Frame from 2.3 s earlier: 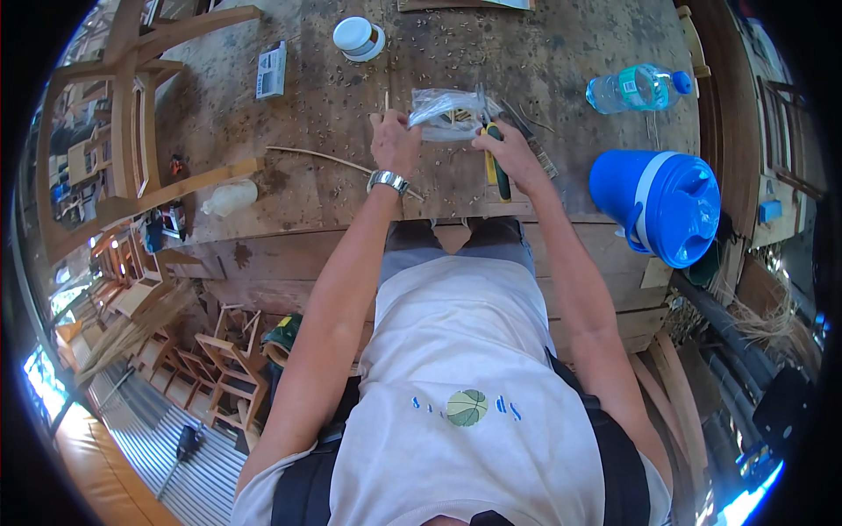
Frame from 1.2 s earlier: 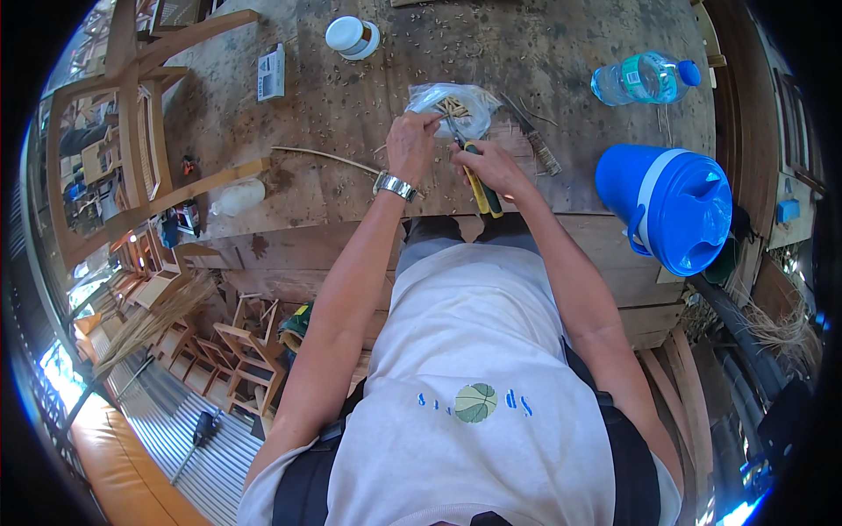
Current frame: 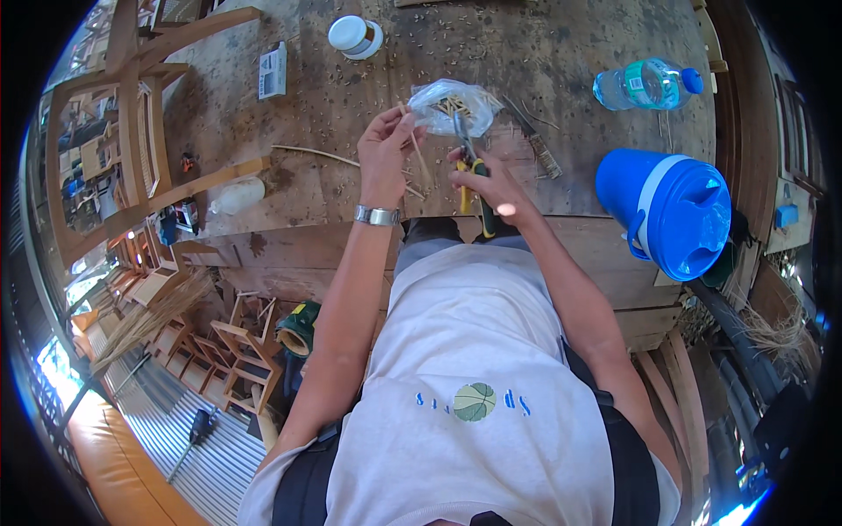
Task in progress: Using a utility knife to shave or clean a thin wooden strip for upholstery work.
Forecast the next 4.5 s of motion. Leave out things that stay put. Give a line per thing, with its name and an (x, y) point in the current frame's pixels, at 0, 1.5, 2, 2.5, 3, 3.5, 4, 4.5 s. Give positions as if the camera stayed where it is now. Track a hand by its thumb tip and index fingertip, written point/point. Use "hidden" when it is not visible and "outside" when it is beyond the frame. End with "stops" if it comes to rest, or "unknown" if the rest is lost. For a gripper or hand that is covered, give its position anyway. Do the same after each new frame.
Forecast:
yellow-green pruning shears: (470, 163) (471, 160) (470, 159) (474, 154) (485, 192) (491, 205) (474, 169) (470, 155)
long thin wooden strip: (345, 159) (345, 159) (345, 159) (345, 159) (345, 159) (332, 190) (359, 179) (360, 163)
short wooden stick: (417, 147) (433, 119) (435, 115) (433, 110) (373, 123) (363, 117) stops
left hand: (413, 119)/(412, 112) (438, 120)/(436, 113) (437, 117)/(438, 110) (436, 113)/(440, 107) (372, 132)/(371, 115) (398, 171)/(403, 166) (429, 126)/(429, 117) (432, 117)/(439, 107)
right hand: (455, 178)/(452, 163) (455, 160)/(456, 164) (453, 153)/(459, 164) (456, 151)/(460, 159) (474, 202)/(478, 191) (476, 214)/(477, 201) (459, 169)/(460, 170) (454, 150)/(458, 160)

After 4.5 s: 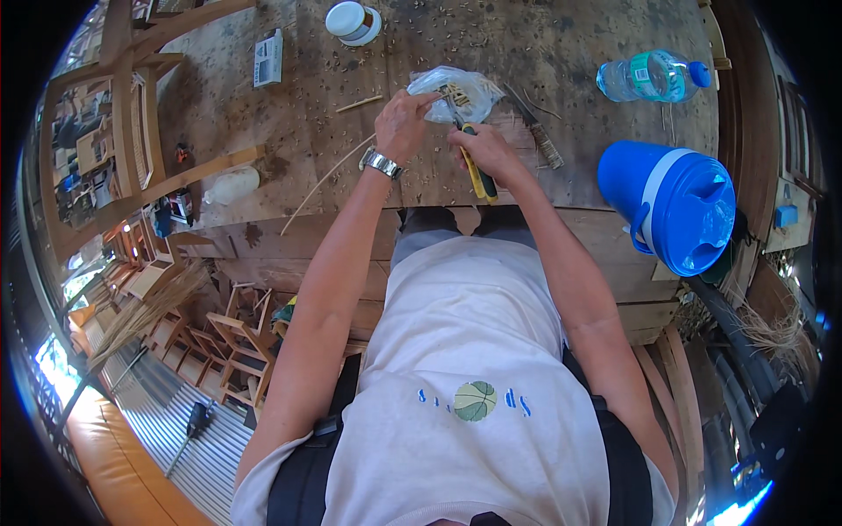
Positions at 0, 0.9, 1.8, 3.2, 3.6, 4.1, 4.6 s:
yellow-green pruning shears: (468, 143) (469, 140) (530, 140) (503, 165) (514, 186) (477, 156) (471, 146)
long thin wooden strip: (355, 149) (353, 146) (296, 240) (66, 242) (280, 248) (351, 162) (342, 149)
left hand: (430, 104)/(437, 94) (427, 107)/(440, 96) (470, 170)/(462, 168) (219, 116)/(236, 100) (425, 130)/(427, 126) (429, 115)/(432, 109) (433, 107)/(433, 96)
right hand: (452, 138)/(457, 148) (452, 136)/(456, 146) (490, 161)/(493, 134) (473, 182)/(470, 162) (495, 189)/(487, 177) (461, 163)/(460, 157) (454, 147)/(453, 145)

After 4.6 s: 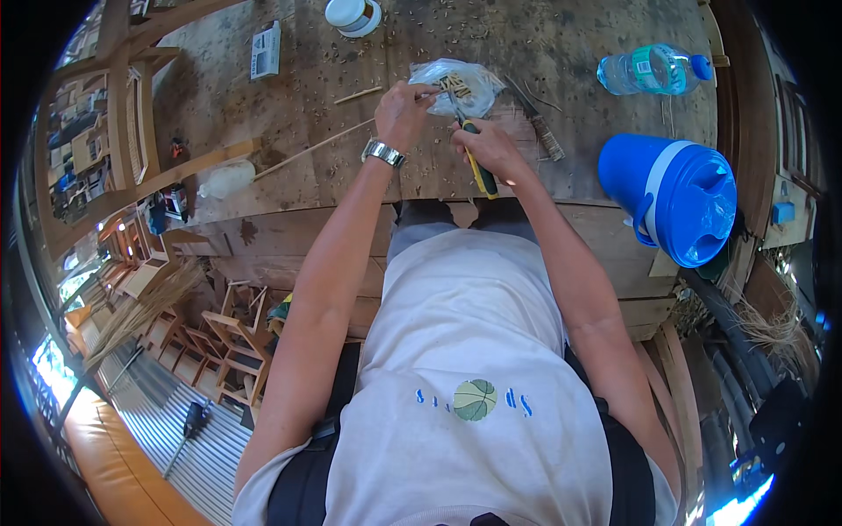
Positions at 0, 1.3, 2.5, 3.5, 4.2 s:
yellow-green pruning shears: (470, 139) (469, 132) (451, 158) stops
long thin wooden strip: (345, 133) (347, 122) (361, 232) (414, 187) (434, 187)
left hand: (433, 98)/(433, 88) (435, 93)/(439, 84) (395, 188)/(400, 190) (395, 204)/(392, 205) (391, 237)/(398, 238)
right hand: (455, 138)/(454, 137) (453, 125)/(456, 136) (420, 175)/(424, 161) (484, 133)/(483, 139) (512, 117)/(507, 125)

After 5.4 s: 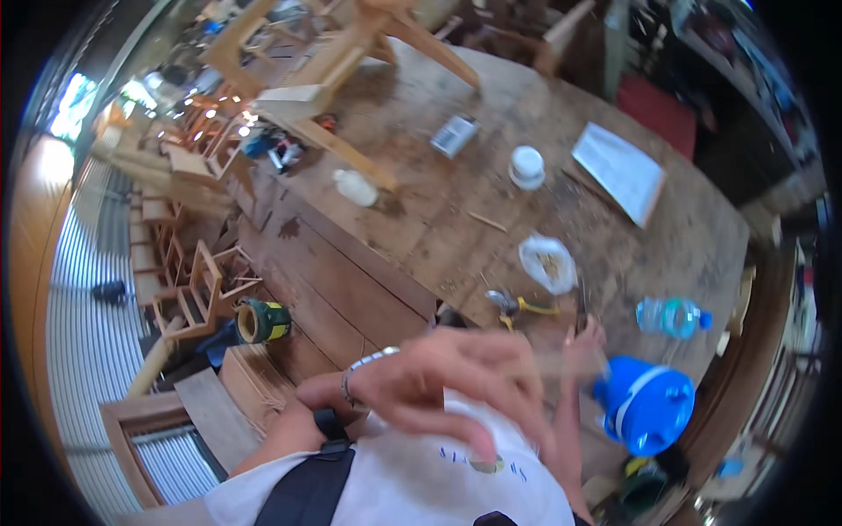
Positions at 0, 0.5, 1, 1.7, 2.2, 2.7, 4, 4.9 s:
long thin wooden strip: (553, 364) (502, 423) (171, 276) (357, 266) (376, 282) (379, 291) (358, 297) (362, 305)
utility knife: (581, 310) (571, 295) (501, 293) (331, 282) (272, 266) (279, 268) (293, 257) (322, 252)
left hand: (482, 482)/(534, 435) (397, 525)/outside (161, 416)/(181, 411) (350, 274)/(360, 271) (368, 284)/(374, 292) (371, 294)/(380, 294) (345, 302)/(348, 308) (347, 296)/(349, 308)
right hand: (572, 328)/(590, 316) (574, 313)/(585, 305) (570, 328)/(581, 325) (426, 295)/(433, 284) (385, 303)/(398, 276) (378, 307)/(391, 278) (390, 295)/(400, 269) (400, 293)/(407, 267)

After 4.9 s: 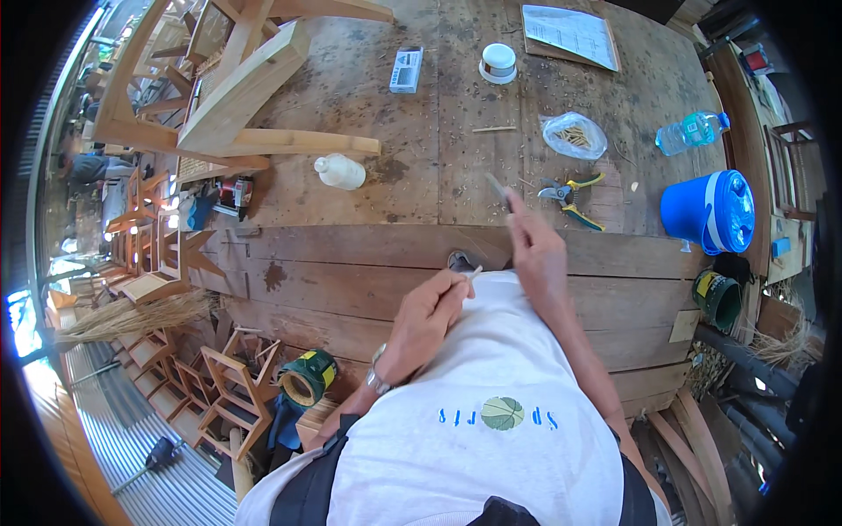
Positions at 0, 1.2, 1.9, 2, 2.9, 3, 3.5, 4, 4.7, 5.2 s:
long thin wooden strip: (474, 274) (438, 244) (444, 245) (456, 252) (440, 242) (441, 241) (445, 243) (440, 243) (455, 246) (442, 232)
utility knife: (504, 199) (445, 235) (452, 239) (479, 210) (451, 238) (452, 237) (454, 240) (450, 240) (475, 198) (450, 230)
left hand: (452, 274)/(458, 288) (434, 248)/(442, 261) (440, 251)/(446, 259) (447, 266)/(453, 276) (439, 251)/(442, 259) (440, 248)/(443, 258) (441, 246)/(452, 261) (435, 249)/(443, 260) (437, 250)/(446, 266) (437, 236)/(444, 250)
right hand: (499, 236)/(494, 203) (463, 253)/(449, 222) (468, 255)/(457, 227) (481, 224)/(476, 200) (467, 254)/(455, 226) (470, 253)/(458, 225) (471, 257)/(457, 229) (467, 256)/(455, 230) (477, 236)/(469, 207) (465, 248)/(453, 219)

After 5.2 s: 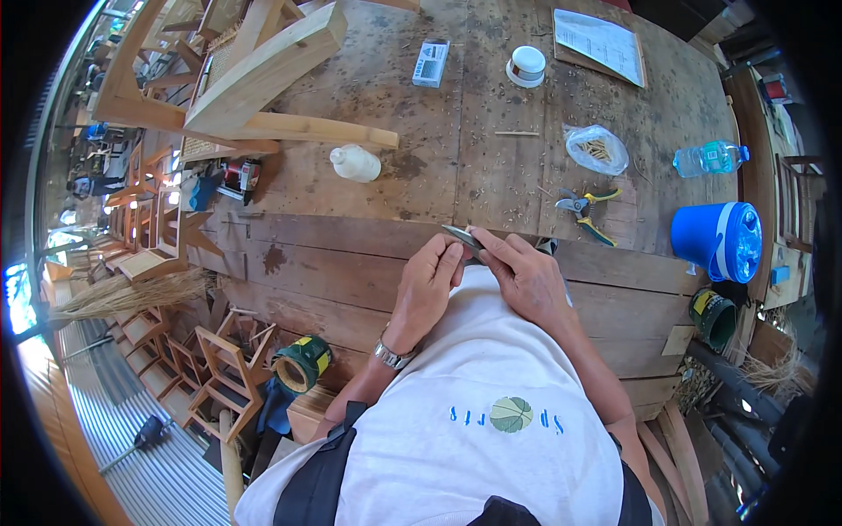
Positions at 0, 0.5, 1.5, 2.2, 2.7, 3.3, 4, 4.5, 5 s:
long thin wooden strip: (463, 242) (462, 244) (464, 250) (464, 256) (392, 332) (390, 327) (393, 333) (390, 314) (476, 223)
utility knife: (471, 241) (472, 242) (492, 230) (473, 250) (496, 226) (520, 201) (512, 207) (500, 239) (608, 240)
left hand: (457, 246)/(463, 260) (454, 247)/(465, 265) (463, 266)/(467, 272) (464, 261)/(465, 265) (461, 260)/(457, 255) (458, 257)/(454, 251) (465, 261)/(461, 266) (466, 258)/(464, 262) (378, 223)/(372, 221)
right hand: (485, 260)/(475, 230) (486, 260)/(476, 228) (505, 253)/(498, 224) (488, 270)/(478, 238) (506, 245)/(501, 219) (527, 225)/(529, 199) (509, 239)/(510, 208) (484, 249)/(490, 245) (592, 223)/(590, 223)

